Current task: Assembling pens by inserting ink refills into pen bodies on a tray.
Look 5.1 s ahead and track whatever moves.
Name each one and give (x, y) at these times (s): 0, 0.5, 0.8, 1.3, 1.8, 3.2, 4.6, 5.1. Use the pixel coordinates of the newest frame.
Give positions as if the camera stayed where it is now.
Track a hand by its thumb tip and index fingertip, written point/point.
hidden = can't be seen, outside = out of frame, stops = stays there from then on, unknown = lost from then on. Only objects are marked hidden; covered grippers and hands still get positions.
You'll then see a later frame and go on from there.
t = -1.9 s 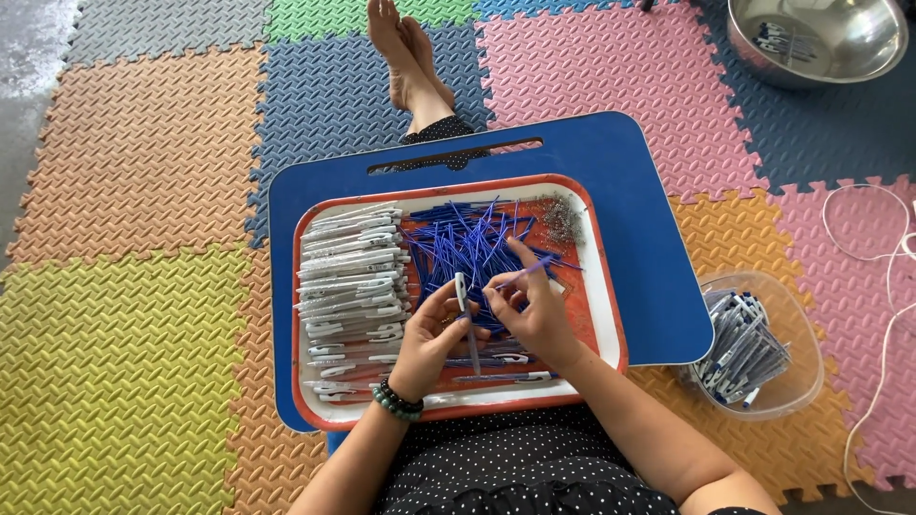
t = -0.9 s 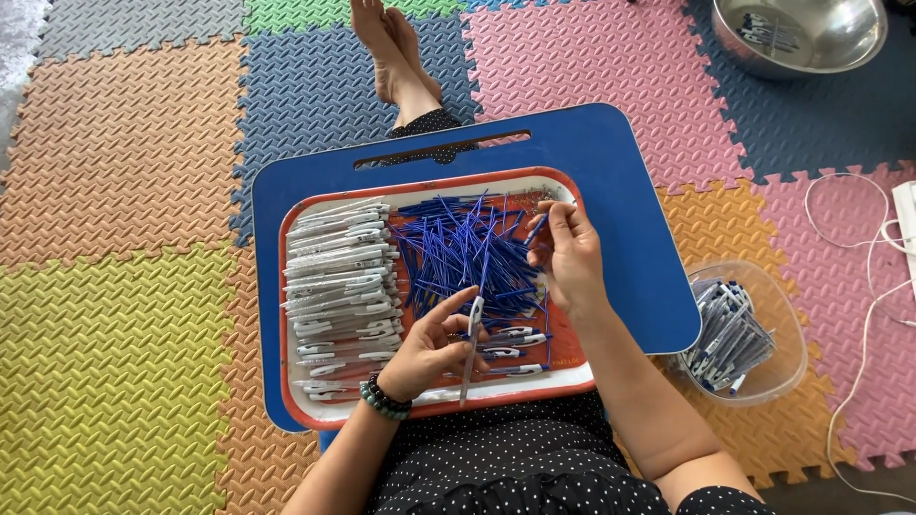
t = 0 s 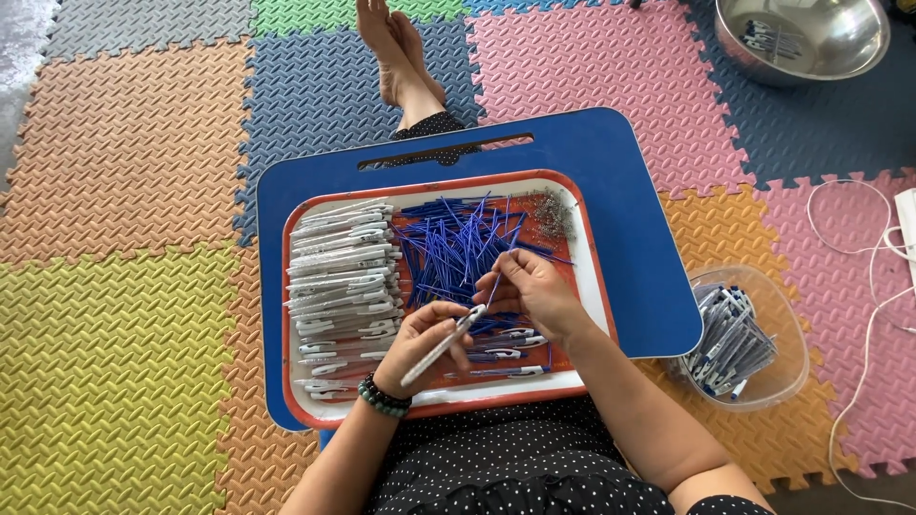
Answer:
clear pen body with white clip: (444, 345) (439, 334) (436, 313) (430, 311) (450, 338) (540, 300) (358, 344) hidden
blue ink refill: (504, 267) (482, 318) (480, 324) (483, 325) (482, 324) (634, 251) (567, 239) (569, 223)
left hand: (451, 323)/(465, 308) (445, 317)/(452, 317) (438, 306)/(445, 315) (428, 303)/(443, 311) (454, 351)/(459, 338) (561, 308)/(557, 296) (342, 348)/(356, 332) (411, 356)/(415, 348)
right hand: (505, 250)/(499, 268) (479, 291)/(474, 294) (476, 304)/(468, 308) (476, 305)/(466, 306) (482, 303)/(460, 305) (632, 243)/(615, 242) (563, 244)/(567, 238) (563, 226)/(558, 239)

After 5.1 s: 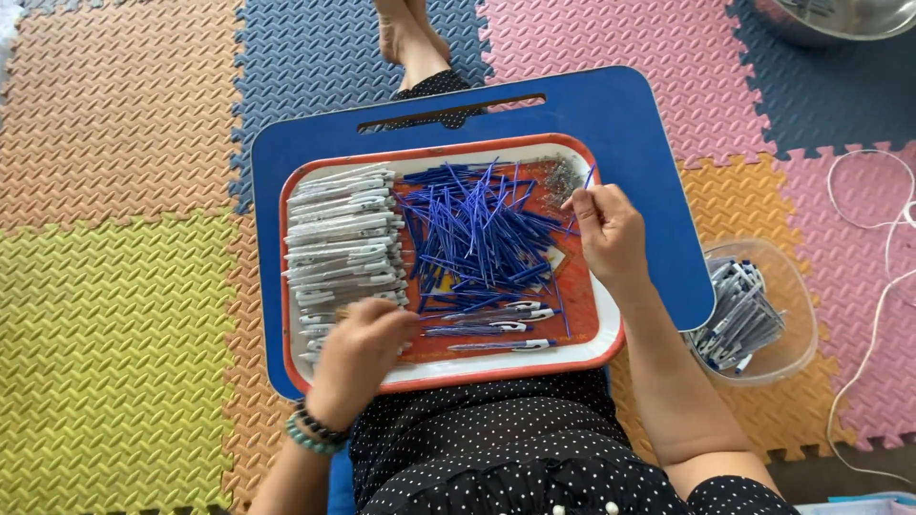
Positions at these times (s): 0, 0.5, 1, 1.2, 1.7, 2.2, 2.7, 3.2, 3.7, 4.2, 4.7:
clear pen body with white clip: (502, 346) (510, 348) (461, 285) (464, 284) (473, 290) (474, 289) (475, 287) (457, 300) (474, 330) (459, 345) (463, 348)
blue ink refill: (581, 193) (584, 203) (549, 226) (525, 244) (521, 260) (520, 271) (507, 289) hidden hidden hidden hidden
blue ink refill: hidden hidden hidden hidden hidden hidden hidden hidden hidden (518, 246) (502, 295)
left hand: (412, 330)/(417, 321) (500, 353)/(505, 346) (466, 287)/(456, 249) (466, 283)/(454, 248) (471, 290)/(462, 254) (476, 292)/(461, 254) (478, 291)/(463, 251) (463, 309)/(452, 261) (481, 338)/(488, 294) (466, 354)/(475, 296) (469, 341)/(475, 295)
right hand: (575, 196)/(568, 210) (557, 218)/(561, 204) (515, 233)/(521, 228) (492, 255)/(498, 247) (484, 273)/(495, 266) (477, 280)/(487, 276) (475, 284)/(478, 279) (478, 297)/(495, 213) (486, 272)/(490, 280) (551, 203)/(537, 203) (480, 274)/(461, 285)

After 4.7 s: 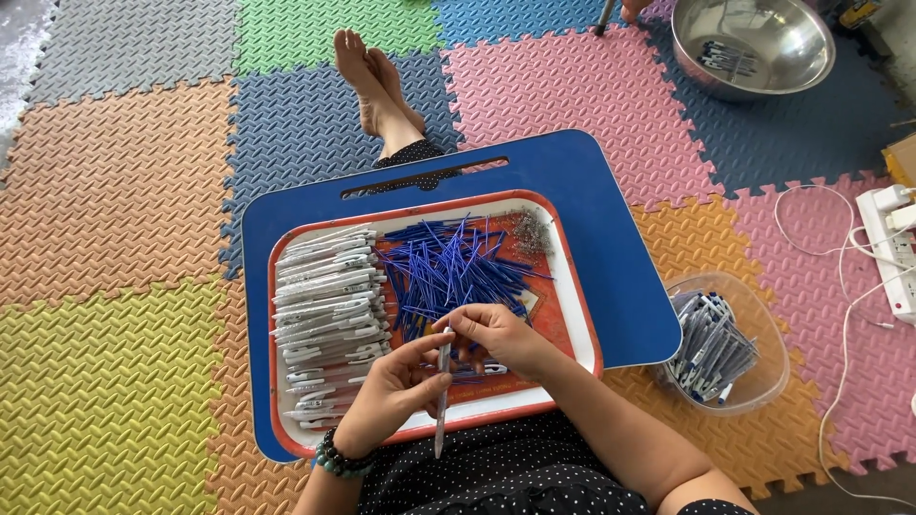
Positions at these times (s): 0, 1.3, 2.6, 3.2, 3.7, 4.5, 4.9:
clear pen body with white clip: (442, 391) (338, 362) (411, 344) (587, 284) (604, 288) (554, 297) (393, 350)
blue ink refill: (475, 336) (544, 265) (461, 327) (619, 261) (655, 260) (606, 269) (488, 312)
left hand: (445, 382)/(450, 338) (338, 346)/(329, 305) (412, 343)/(427, 328) (444, 362)/(444, 324) (417, 361)/(416, 326) (412, 347)/(417, 332) (390, 357)/(405, 337)
right hand: (453, 317)/(437, 330) (549, 255)/(540, 260) (460, 345)/(454, 346) (595, 270)/(597, 268) (634, 264)/(630, 267) (571, 281)/(573, 277) (467, 335)/(468, 324)

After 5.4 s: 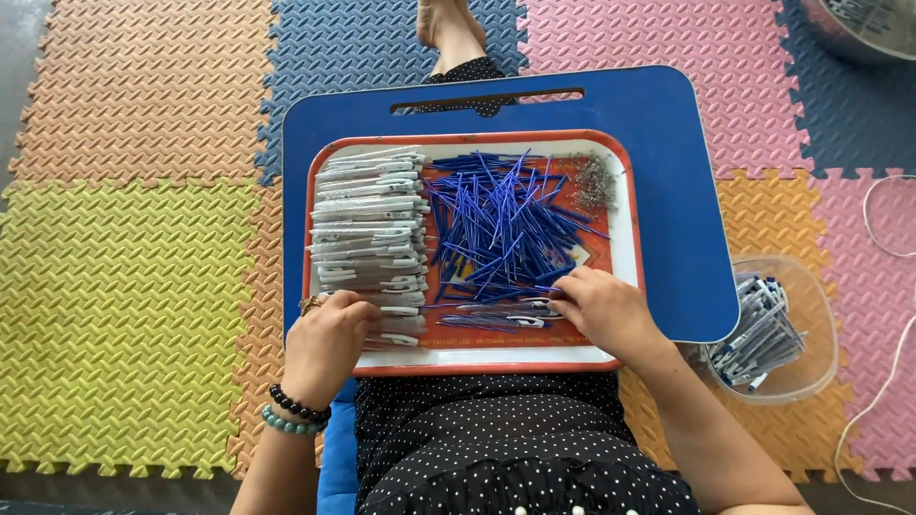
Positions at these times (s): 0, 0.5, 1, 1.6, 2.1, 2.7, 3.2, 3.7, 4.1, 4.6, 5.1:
clear pen body with white clip: (504, 306) (504, 306) (512, 293) (470, 268) (483, 275) (484, 275) (482, 275) (454, 287) (484, 317) (456, 319) (446, 324)
blue ink refill: (551, 295) (540, 292) (532, 290) (544, 229) (539, 236) (534, 253) (527, 269) hidden hidden hidden hidden
blue ink refill: hidden hidden hidden hidden hidden hidden hidden hidden hidden (531, 245) (507, 289)
left hand: (364, 317)/(375, 319) (474, 313)/(475, 308) (497, 309)/(518, 279) (469, 264)/(469, 233) (482, 276)/(475, 239) (485, 277)/(475, 239) (481, 280)/(469, 241) (460, 295)/(457, 249) (488, 330)/(504, 289) (458, 325)/(463, 262) (458, 295)/(470, 288)
right hand: (556, 305)/(559, 291) (546, 302)/(553, 293) (534, 297)/(534, 280) (553, 216)/(527, 236) (499, 250)/(507, 242) (490, 260)/(499, 255) (485, 261)/(486, 259) (515, 283)/(527, 219) (510, 267)/(514, 273) (564, 213)/(553, 211) (496, 263)/(469, 273)

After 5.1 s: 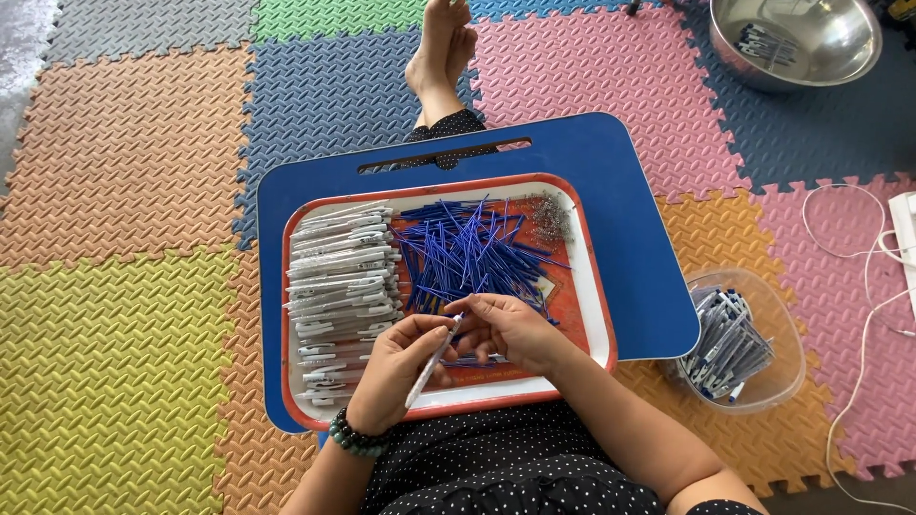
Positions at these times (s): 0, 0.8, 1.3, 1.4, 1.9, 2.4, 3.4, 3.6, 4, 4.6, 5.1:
clear pen body with white clip: (432, 362) (394, 360) (369, 337) (369, 332) hidden hidden hidden hidden hidden hidden hidden
clear pen body with white clip: (482, 360) (482, 360) (482, 360) (482, 360) (482, 360) (484, 365) (463, 329) (464, 329) (466, 328) (455, 336) (470, 357)
blue ink refill: (487, 323) (510, 275) (604, 218) (599, 217) (609, 221) (600, 230) (511, 313) (512, 314) (510, 321) hidden hidden
left hand: (439, 332)/(451, 325) (395, 334)/(393, 295) (375, 344)/(380, 341) (376, 344)/(381, 335) (488, 363)/(491, 369) (481, 372)/(489, 359) (472, 330)/(452, 286) (473, 330)/(452, 287) (472, 330)/(453, 286) (462, 332)/(445, 290) (479, 362)/(477, 314)
right hand: (474, 299)/(450, 311) (515, 271)/(504, 270) (596, 216)/(589, 216) (593, 214)/(585, 217) (605, 219)/(589, 222) (566, 238)/(572, 236) (470, 322)/(478, 317) (469, 322)/(477, 317) (467, 320)/(476, 319) (489, 310)/(499, 237) (484, 278)/(482, 284)

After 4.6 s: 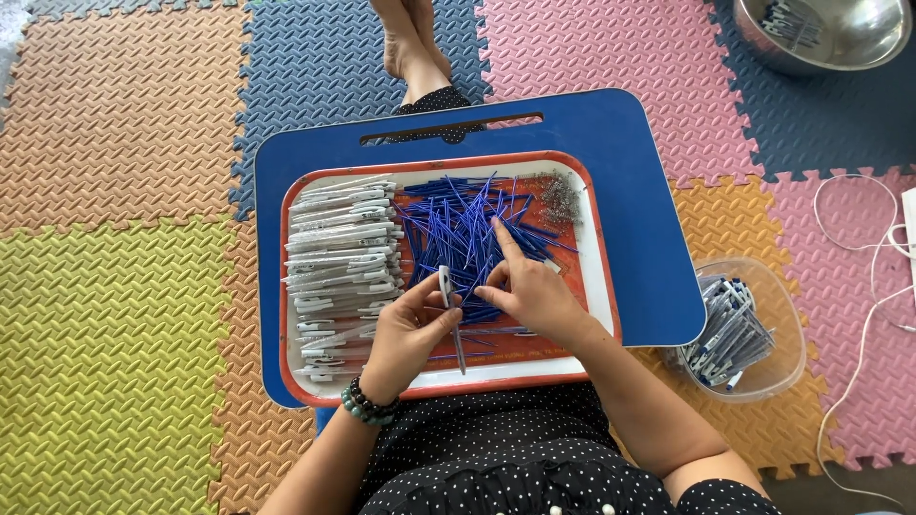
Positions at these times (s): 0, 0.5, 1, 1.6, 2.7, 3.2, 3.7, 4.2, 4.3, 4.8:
clear pen body with white clip: (452, 318) (467, 340) (440, 346) (443, 334) (356, 328) (356, 313) hidden hidden hidden hidden
clear pen body with white clip: (495, 332) (495, 332) (495, 332) (495, 332) (495, 332) (495, 332) (510, 330) (458, 300) (448, 304) (466, 314)
blue ink refill: hidden hidden (501, 257) (474, 313) (509, 217) (513, 209) (566, 233) (579, 246) (575, 249) (514, 286)
left hand: (459, 314)/(442, 270) (475, 344)/(474, 295) (446, 349)/(450, 300) (450, 305)/(463, 294) (354, 333)/(357, 325) (368, 320)/(368, 305) (516, 336)/(514, 332) (459, 301)/(461, 283) (443, 298)/(444, 274) (467, 314)/(465, 281)
right hand: (486, 292)/(499, 216) (482, 258)/(481, 264) (551, 211)/(538, 213) (490, 251)/(485, 265) (517, 234)/(498, 208) (504, 221)/(498, 214) (560, 229)/(566, 226) (563, 254)/(564, 258) (558, 253)/(556, 254) (475, 298)/(482, 292)

